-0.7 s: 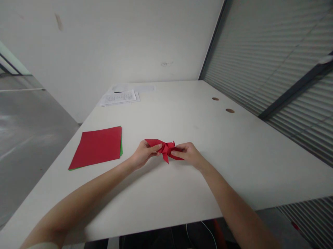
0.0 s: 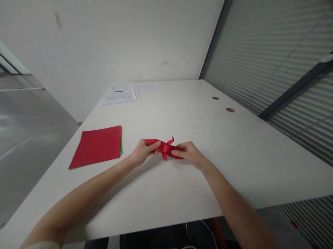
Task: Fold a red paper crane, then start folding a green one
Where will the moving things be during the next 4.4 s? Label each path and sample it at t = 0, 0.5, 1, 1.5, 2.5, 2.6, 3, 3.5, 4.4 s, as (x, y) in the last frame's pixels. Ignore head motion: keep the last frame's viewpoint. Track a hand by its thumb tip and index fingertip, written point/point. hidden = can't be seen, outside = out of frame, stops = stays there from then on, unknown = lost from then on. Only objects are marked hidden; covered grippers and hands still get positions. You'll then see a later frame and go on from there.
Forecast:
red paper crane: (166, 148) (168, 149) (168, 158) (167, 150) (165, 149) (165, 149) (164, 150) (165, 146) (163, 147)
left hand: (162, 143)/(161, 149) (151, 132)/(162, 143) (165, 151)/(167, 153) (164, 146)/(162, 147) (164, 145)/(160, 146) (163, 144)/(160, 146) (163, 144)/(160, 145) (162, 145)/(161, 143) (167, 151)/(158, 144)
right hand: (171, 152)/(171, 155) (172, 154)/(171, 155) (171, 156)/(168, 151) (178, 138)/(175, 138) (173, 143)/(175, 147) (174, 142)/(175, 146) (175, 141)/(175, 144) (171, 144)/(173, 145) (168, 147)/(171, 147)

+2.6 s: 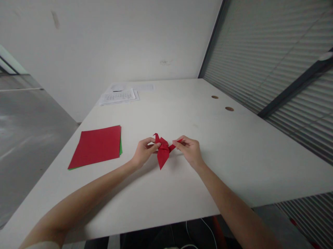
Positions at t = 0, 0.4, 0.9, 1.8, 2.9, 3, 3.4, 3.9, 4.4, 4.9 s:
red paper crane: (164, 149) (163, 149) (164, 146) (162, 146) (162, 145) (162, 145) (162, 145) (163, 143) (165, 143) (161, 140)
left hand: (162, 144)/(159, 145) (162, 144)/(159, 145) (161, 144)/(160, 142) (166, 150)/(157, 143) (164, 149)/(158, 141) (164, 149)/(157, 142) (165, 149)/(158, 141) (166, 151)/(159, 140) (159, 139)/(159, 137) (157, 137)/(157, 140)
right hand: (173, 141)/(174, 146) (174, 140)/(175, 143) (170, 143)/(172, 144) (167, 146)/(170, 146) (167, 146)/(167, 149) (167, 145)/(168, 149) (167, 145)/(169, 150) (169, 144)/(170, 147) (171, 142)/(171, 142) (168, 144)/(168, 139)

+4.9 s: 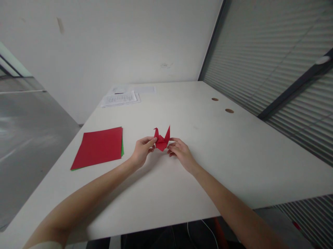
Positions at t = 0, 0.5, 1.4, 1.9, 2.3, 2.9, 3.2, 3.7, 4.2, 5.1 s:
red paper crane: (162, 142) (168, 151) (171, 151) (172, 151) (172, 151) (169, 155) (163, 143) (163, 130) (167, 117) (169, 118)
left hand: (158, 138)/(158, 141) (165, 149)/(165, 145) (170, 156)/(168, 161) (171, 157)/(166, 162) (167, 149)/(169, 159) (165, 149)/(166, 149) (160, 139)/(159, 140) (160, 125)/(159, 126) (159, 119)/(160, 118) (171, 123)/(168, 126)
right hand: (169, 146)/(169, 140) (172, 142)/(173, 143) (173, 141)/(173, 145) (174, 141)/(174, 145) (175, 141)/(174, 144) (168, 147)/(168, 150) (176, 138)/(172, 140) (173, 128)/(172, 125) (172, 113)/(173, 114) (179, 107)/(175, 116)

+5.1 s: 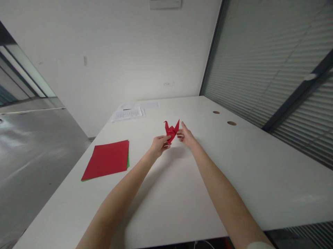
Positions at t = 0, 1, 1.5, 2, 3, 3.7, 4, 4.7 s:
red paper crane: (171, 132) (180, 138) (180, 138) (180, 138) (180, 139) (180, 139) (180, 139) (178, 141)
left hand: (173, 136)/(170, 139) (180, 143)/(179, 146) (180, 143)/(179, 146) (182, 144)/(181, 147) (184, 143)/(182, 144) (178, 137)/(180, 144) (176, 144)/(176, 141) (177, 144)/(173, 134)
right hand: (181, 121)/(177, 130) (174, 131)/(178, 133) (174, 130)/(179, 133) (174, 128)/(177, 132) (174, 132)/(178, 133) (175, 131)/(179, 133) (176, 131)/(180, 133) (172, 132)/(174, 135)

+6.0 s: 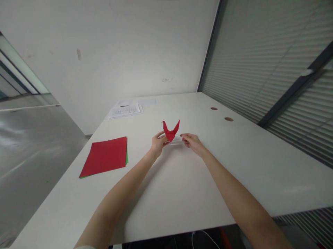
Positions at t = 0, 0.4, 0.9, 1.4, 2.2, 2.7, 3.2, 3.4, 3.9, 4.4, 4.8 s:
red paper crane: (170, 133) (180, 133) (191, 130) (203, 124) (204, 127) stops
left hand: (171, 135)/(166, 132) (175, 142)/(170, 133) (173, 141)/(171, 141) (173, 142)/(172, 142) (173, 143)/(172, 143) (173, 142)/(172, 144) (167, 168)/(163, 174) (162, 169)/(157, 176) (162, 169)/(158, 175) (164, 172)/(166, 170) (166, 185)/(172, 162)
right hand: (181, 135)/(180, 136) (186, 131)/(188, 131) (197, 127)/(200, 128) (207, 123)/(210, 123) (208, 126)/(211, 125) (213, 123)/(216, 123) (190, 148)/(197, 152) (185, 158)/(192, 160) (185, 159)/(193, 161) (183, 157)/(191, 162) (180, 174)/(172, 157)

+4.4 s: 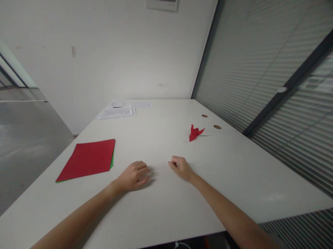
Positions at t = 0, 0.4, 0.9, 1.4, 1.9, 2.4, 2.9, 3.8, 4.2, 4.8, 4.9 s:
left hand: (149, 177)/(151, 175) (149, 191)/(158, 167) (148, 192)/(157, 169) unknown
right hand: (169, 163)/(176, 168) (164, 180)/(158, 162) unknown

